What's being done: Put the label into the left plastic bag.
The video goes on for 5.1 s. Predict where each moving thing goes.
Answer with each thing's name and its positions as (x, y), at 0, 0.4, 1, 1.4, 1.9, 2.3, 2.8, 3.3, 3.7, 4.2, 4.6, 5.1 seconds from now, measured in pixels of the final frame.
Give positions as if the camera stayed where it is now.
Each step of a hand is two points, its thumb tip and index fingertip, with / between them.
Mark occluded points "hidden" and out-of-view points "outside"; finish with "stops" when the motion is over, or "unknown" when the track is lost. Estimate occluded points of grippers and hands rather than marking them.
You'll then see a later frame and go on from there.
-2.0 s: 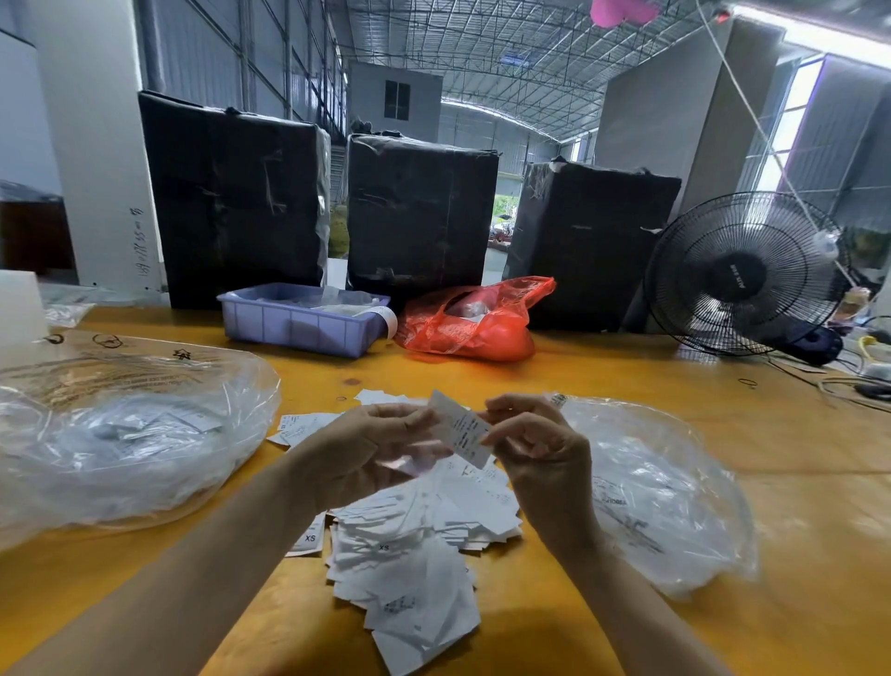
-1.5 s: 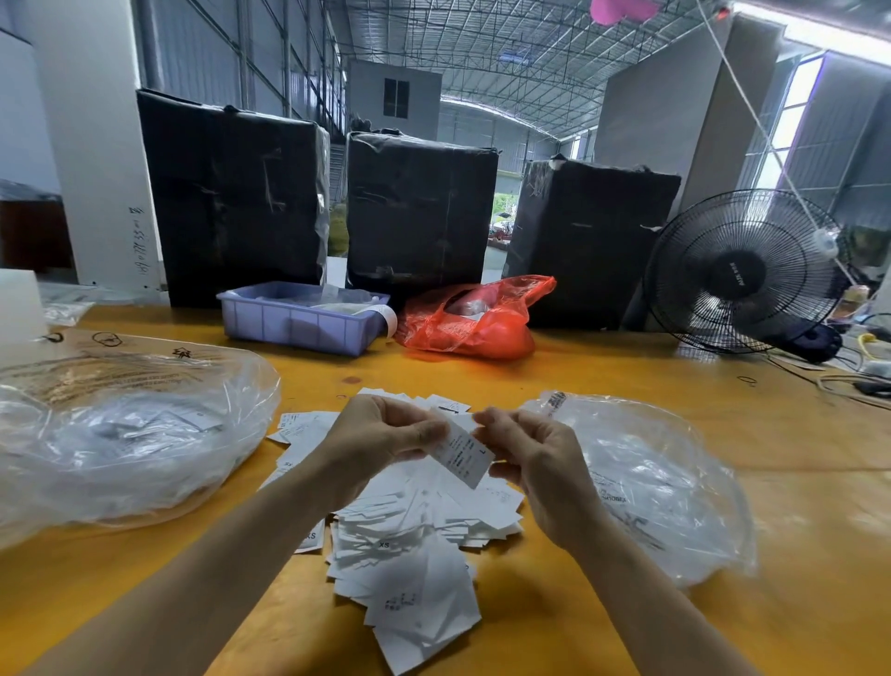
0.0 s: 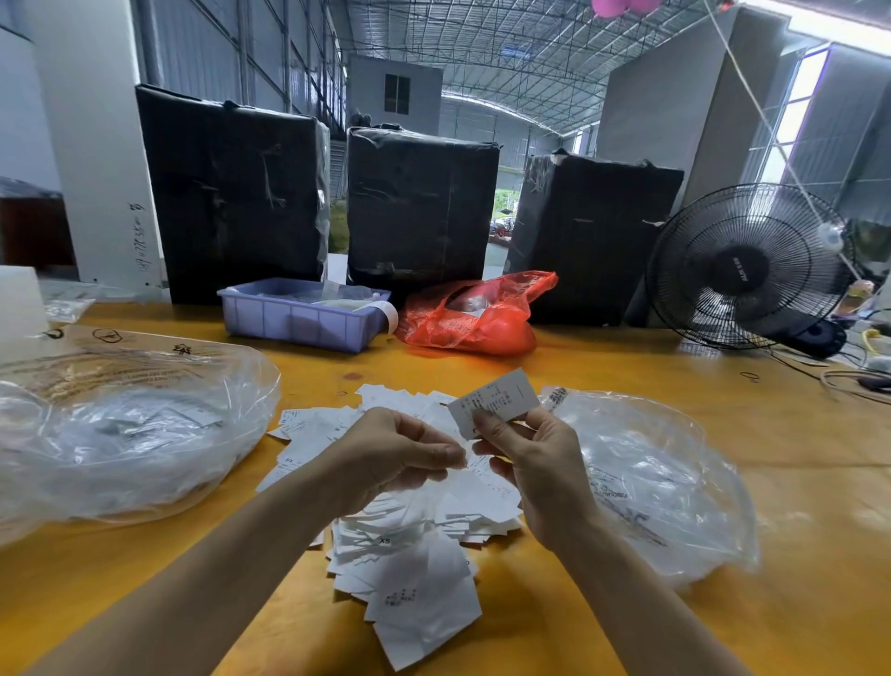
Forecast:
white printed label: (494, 403) (488, 406) (475, 435) (445, 475) (445, 513) (449, 504) (460, 488) (441, 460) (447, 471) (426, 463) (422, 408) hidden
small clear plastic sleeve: (434, 491) (437, 488) (451, 449) (445, 471) (448, 509) (452, 501) (461, 484) (443, 455) (448, 465) (429, 460) (424, 404) hidden
left hand: (468, 463)/(463, 460) (469, 461)/(465, 459) (460, 440)/(453, 458) (454, 404)/(462, 441) (443, 407)/(439, 471) (418, 524)/(427, 496) (450, 478)/(448, 458) (448, 424)/(430, 414) (451, 429)/(429, 419) (450, 399)/(432, 403) (421, 407)/(415, 419) (102, 409)/(96, 400)
right hand: (471, 413)/(478, 406) (467, 417)/(473, 410) (447, 461)/(451, 452) (460, 427)/(443, 417) (453, 461)/(451, 460) (457, 455)/(453, 451) (480, 427)/(475, 417) (461, 420)/(451, 412) (450, 444)/(455, 397) (454, 438)/(447, 433) (523, 396)/(516, 392) (595, 484)/(624, 501)

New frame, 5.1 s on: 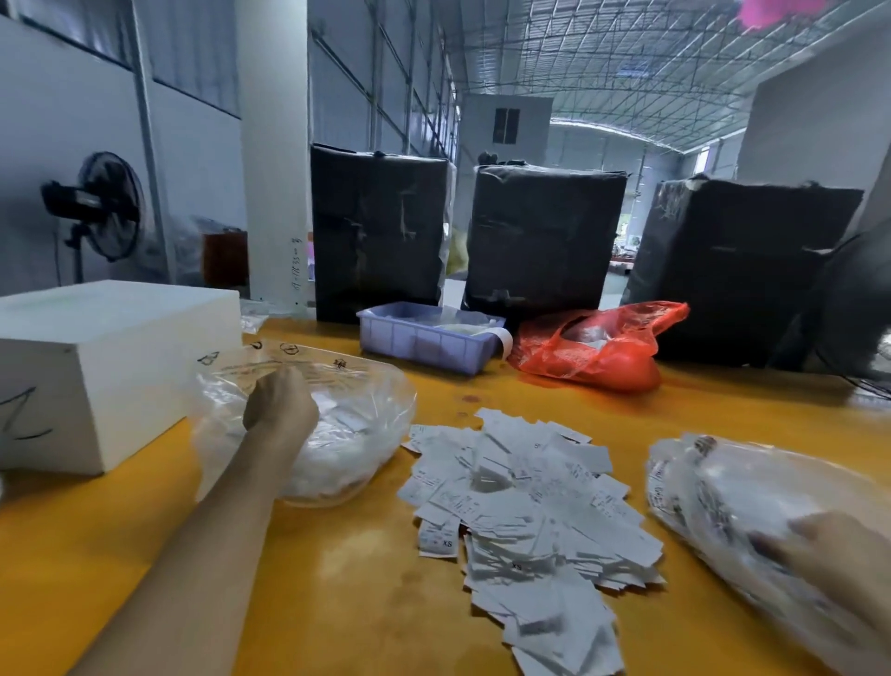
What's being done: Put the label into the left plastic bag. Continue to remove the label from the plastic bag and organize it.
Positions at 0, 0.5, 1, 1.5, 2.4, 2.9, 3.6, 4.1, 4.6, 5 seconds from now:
small clear plastic sleeve: hidden (740, 445) (589, 490) (598, 496) (581, 495) (575, 474) (567, 500) (565, 505) (568, 492) (576, 511)
left hand: (286, 409)/(281, 401) (546, 410)/(534, 395) (589, 476)/(582, 472) (584, 483)/(572, 458) (580, 471)/(575, 475) (579, 481)/(567, 458) (571, 486)/(564, 470) (569, 492)/(564, 476) (572, 457)/(568, 467) (582, 477)/(583, 484)
right hand: (747, 551)/(787, 578) (751, 441)/(745, 446) (584, 517)/(586, 499) (611, 478)/(612, 474) (860, 546)/(870, 555) (580, 477)/(565, 486) (593, 534)/(622, 518) (626, 536)/(645, 553) (637, 475)/(620, 463) (614, 463)/(612, 451)

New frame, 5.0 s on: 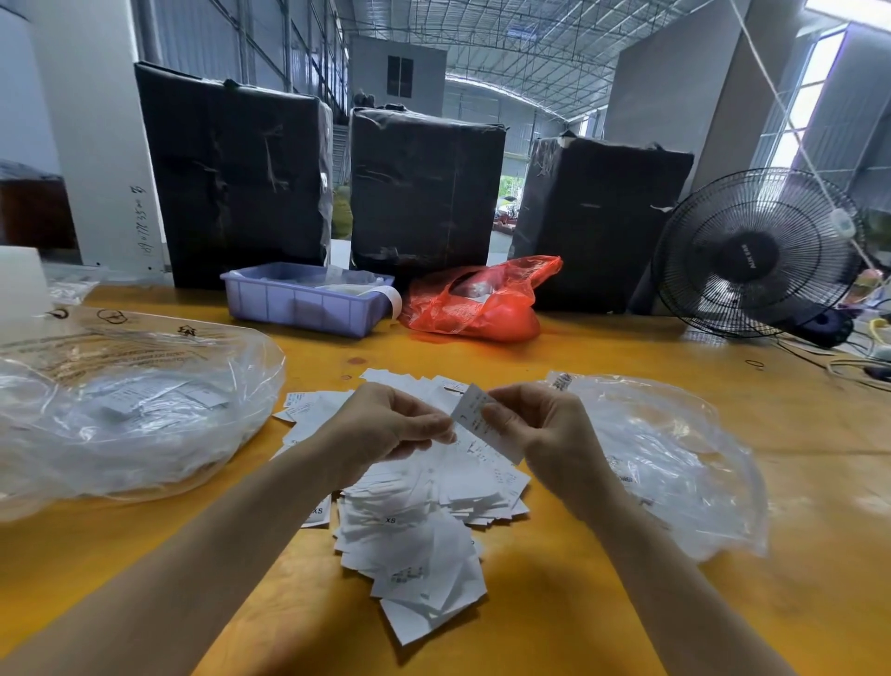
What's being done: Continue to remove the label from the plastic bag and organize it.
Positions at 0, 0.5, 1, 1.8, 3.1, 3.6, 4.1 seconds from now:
small clear plastic sleeve: (445, 457) (449, 467) (449, 466) (460, 431) (447, 422) hidden hidden
white printed label: (486, 422) (482, 424) (478, 426) (468, 428) (443, 424) hidden hidden
left hand: (452, 423)/(452, 431) (459, 435)/(456, 443) (459, 439)/(454, 449) (457, 396)/(455, 427) (434, 422)/(426, 428) (106, 372)/(113, 375) (295, 359)/(279, 346)
right hand: (480, 406)/(476, 395) (479, 408)/(475, 399) (475, 412)/(468, 403) (478, 418)/(490, 391) (491, 407)/(487, 405) (640, 441)/(648, 436) (632, 446)/(636, 468)

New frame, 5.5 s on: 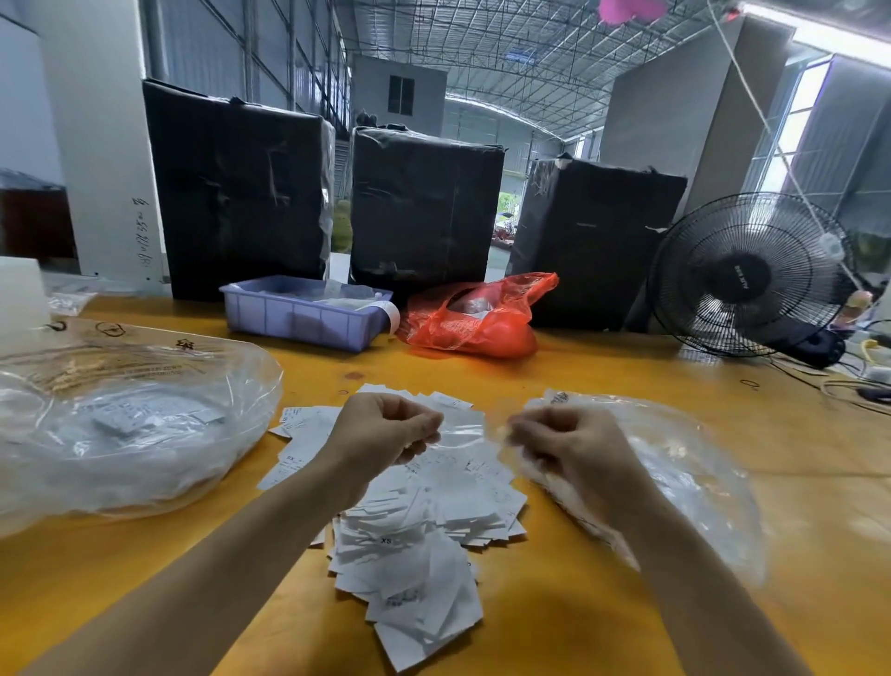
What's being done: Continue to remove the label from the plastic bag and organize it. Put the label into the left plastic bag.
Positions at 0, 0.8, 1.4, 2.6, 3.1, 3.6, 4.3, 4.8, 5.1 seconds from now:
small clear plastic sleeve: (466, 438) (451, 440) (461, 453) (438, 458) (436, 463) (446, 462) (451, 463) (451, 464) (456, 453)
white printed label: hidden hidden hidden (479, 435) (467, 452) (493, 430) (490, 431) (490, 430) (478, 445)
white paper label: hidden hidden hidden (502, 491) (495, 575) stops
left hand: (440, 417)/(437, 425) (451, 429)/(427, 409) (468, 428)/(453, 404) (448, 438)/(440, 428) (447, 440)/(437, 429) (451, 450)/(446, 427) (456, 458)/(453, 430) stops
right hand: (511, 427)/(507, 428) (462, 430)/(467, 413) (450, 448)/(454, 467) (492, 444)/(476, 440) (474, 462)/(489, 463) (485, 416)/(484, 416) (483, 418)/(479, 412) (484, 417)/(481, 414) (466, 435)/(462, 433)

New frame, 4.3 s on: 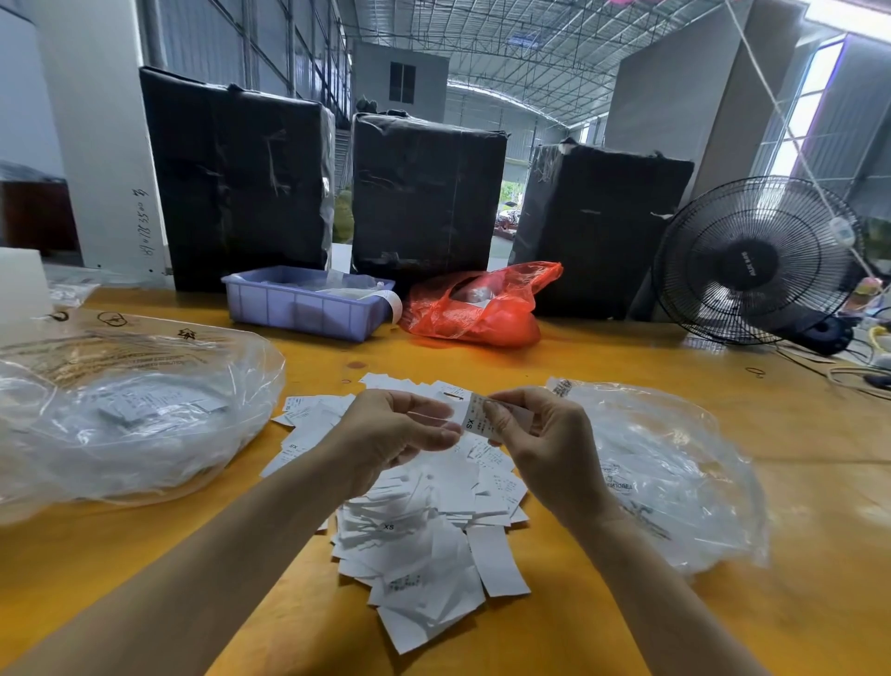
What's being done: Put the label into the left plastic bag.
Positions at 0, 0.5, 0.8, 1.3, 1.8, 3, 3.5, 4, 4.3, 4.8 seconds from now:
small clear plastic sleeve: (452, 450) (452, 451) (458, 441) (465, 442) (448, 436) (452, 430) hidden hidden hidden hidden
white printed label: (491, 418) (491, 417) (480, 432) (466, 441) (448, 439) (451, 433) hidden hidden hidden hidden
left hand: (458, 445)/(454, 418) (460, 438)/(454, 416) (461, 442)/(453, 418) (481, 453)/(467, 426) (458, 395)/(450, 417) (455, 435)/(446, 433) (126, 371)/(117, 370) (237, 368)/(210, 347) (408, 406)/(400, 375) (479, 414)/(469, 409)
right hand: (485, 406)/(481, 400) (485, 404)/(482, 401) (468, 422)/(463, 420) (477, 413)/(470, 405) (460, 433)/(461, 398) (477, 431)/(477, 421) (502, 462)/(503, 460) (482, 521)/(497, 498) (608, 474)/(646, 480) (579, 389)/(576, 402)

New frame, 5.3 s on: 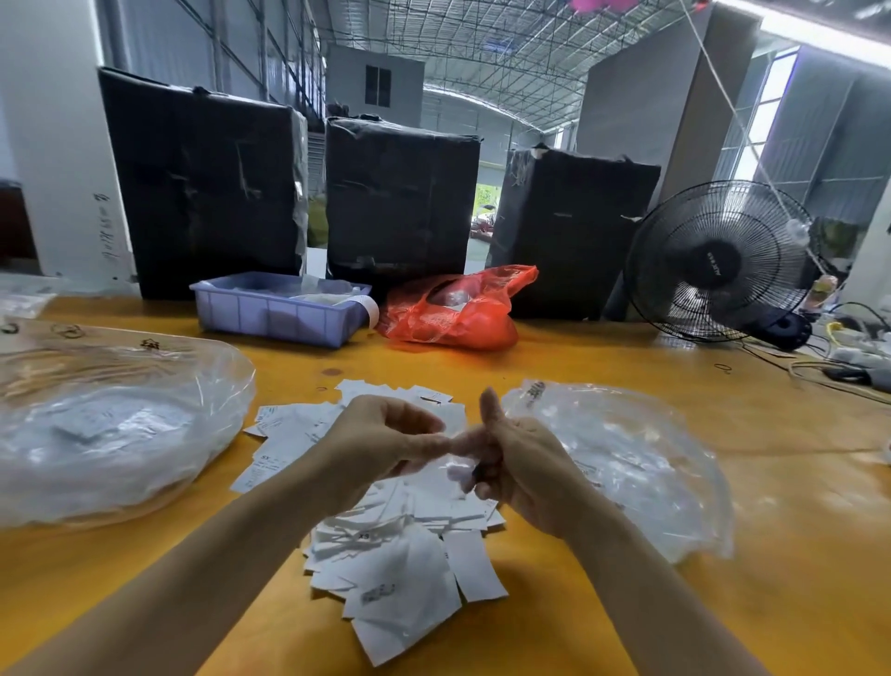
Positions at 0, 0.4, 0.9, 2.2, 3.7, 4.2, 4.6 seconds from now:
small clear plastic sleeve: (459, 467) (444, 456) (451, 450) (411, 459) (426, 481) (429, 490) (433, 481)
white printed label: hidden hidden hidden hidden (467, 446) (460, 447) (456, 465)
left hand: (451, 446)/(444, 434) (447, 454)/(442, 434) (456, 477)/(449, 450) (419, 442)/(395, 438) (437, 457)/(433, 457) (442, 469)/(437, 465) (442, 468)/(438, 472)
right hand: (480, 391)/(444, 453) (445, 432)/(441, 447) (449, 416)/(446, 440) (416, 513)/(429, 503) (454, 421)/(451, 433) (454, 428)/(447, 431) (447, 443)/(427, 440)

